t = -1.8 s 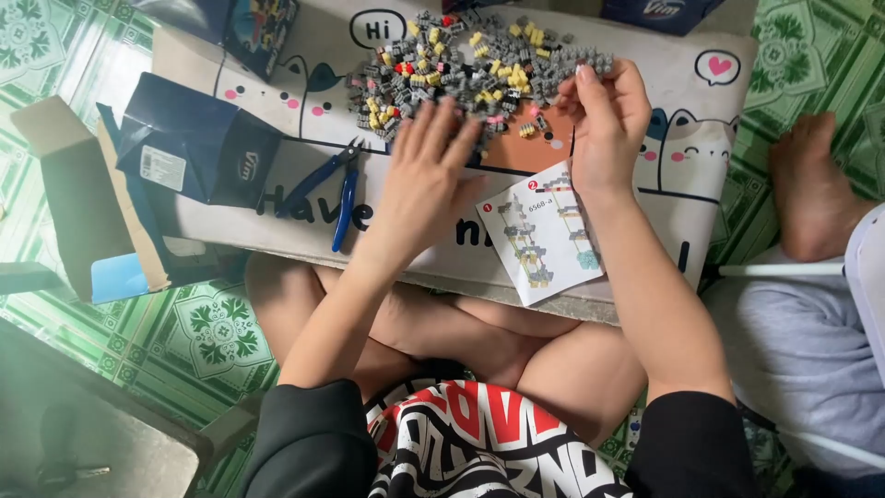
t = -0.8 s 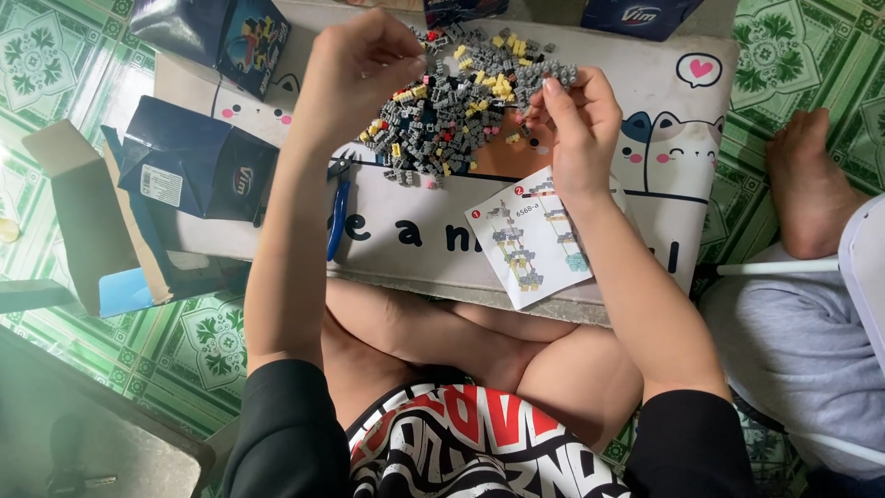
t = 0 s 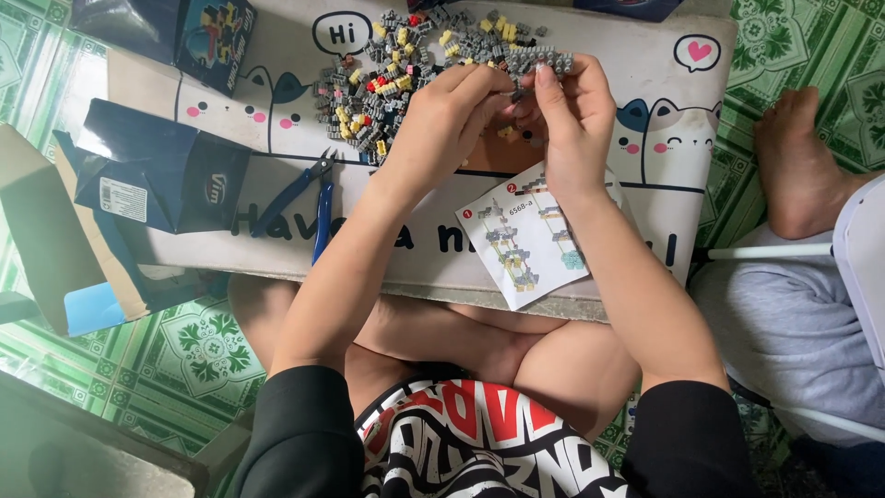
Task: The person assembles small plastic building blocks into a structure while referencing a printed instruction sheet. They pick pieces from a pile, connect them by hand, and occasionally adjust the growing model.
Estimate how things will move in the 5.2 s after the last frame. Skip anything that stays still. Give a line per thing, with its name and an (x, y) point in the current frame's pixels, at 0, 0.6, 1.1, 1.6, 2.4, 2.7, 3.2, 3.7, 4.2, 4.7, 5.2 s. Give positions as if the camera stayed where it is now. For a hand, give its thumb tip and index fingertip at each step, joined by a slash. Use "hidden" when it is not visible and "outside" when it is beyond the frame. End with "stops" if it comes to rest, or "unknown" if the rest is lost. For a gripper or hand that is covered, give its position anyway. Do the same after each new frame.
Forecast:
gray building block model: (539, 61) (530, 75) (517, 76) (513, 80) (513, 82) (512, 84) (515, 88) (522, 94) (542, 88) stops
left hand: (502, 102)/(507, 89) (502, 97)/(481, 64) (500, 96)/(452, 19) (496, 102)/(452, 25) (491, 103)/(473, 69) (494, 106)/(477, 75) (495, 102)/(480, 85) (495, 100)/(487, 84) (458, 99)/(463, 90) (484, 115)/(480, 103) (498, 109)/(494, 101)
right hand: (544, 74)/(544, 67) (539, 86)/(536, 78) (520, 97)/(520, 77) (516, 103)/(518, 79) (515, 104)/(516, 85) (515, 105)/(515, 87) (514, 105)/(514, 89) (510, 109)/(513, 93) (533, 92)/(533, 80) (545, 90)/(546, 73) (538, 95)/(547, 68)

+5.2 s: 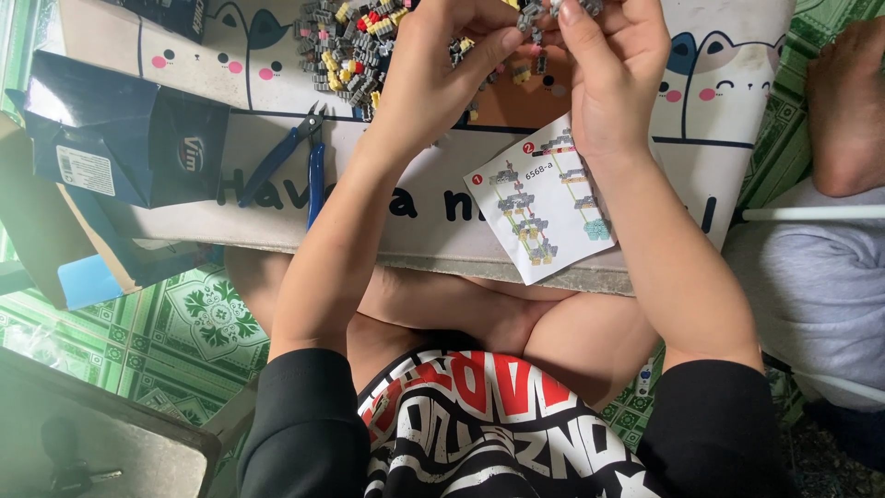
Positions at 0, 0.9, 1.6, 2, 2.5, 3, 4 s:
gray building block model: (575, 6) (549, 18) (546, 26) (545, 32) (543, 32) (529, 30) (546, 31)
left hand: (517, 37)/(512, 26) (511, 36)/(507, 29) (512, 36)/(505, 21) (508, 39)/(503, 29) (511, 43)/(505, 36) (496, 30)/(513, 26) (509, 40)/(512, 33)
right hand: (569, 16)/outside (542, 34)/outside (539, 34)/(544, 10) (533, 38)/(536, 17) (535, 38)/(539, 16) (547, 32)/(546, 29) (532, 42)/(538, 23)

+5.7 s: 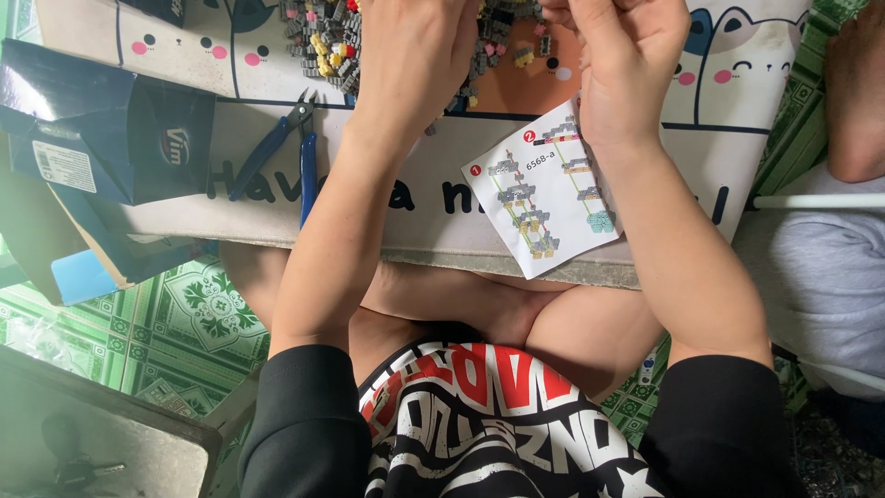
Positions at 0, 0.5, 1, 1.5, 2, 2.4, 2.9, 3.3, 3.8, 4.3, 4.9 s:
gray building block model: hidden hidden (568, 1) (538, 7) (534, 8) stops
right hand: outside (565, 0)/outside (554, 7)/outside (561, 3)/outside (565, 2)/outside (559, 2)/outside stops

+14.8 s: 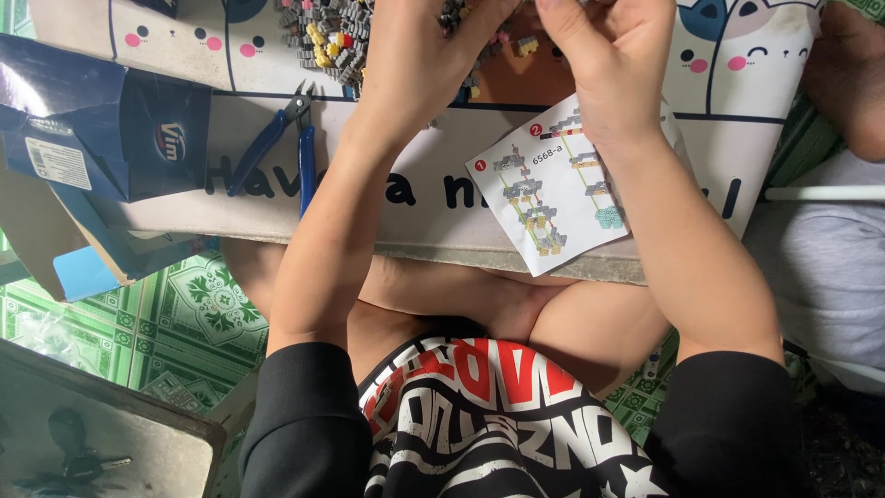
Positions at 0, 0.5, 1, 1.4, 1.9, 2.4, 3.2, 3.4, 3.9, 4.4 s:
gray building block model: hidden hidden hidden hidden hidden outside outside outside (554, 2) (554, 7)
right hand: (545, 0)/outside (549, 2)/outside (551, 1)/outside outside outside outside (538, 7)/outside (533, 14)/outside (526, 22)/outside (527, 13)/outside

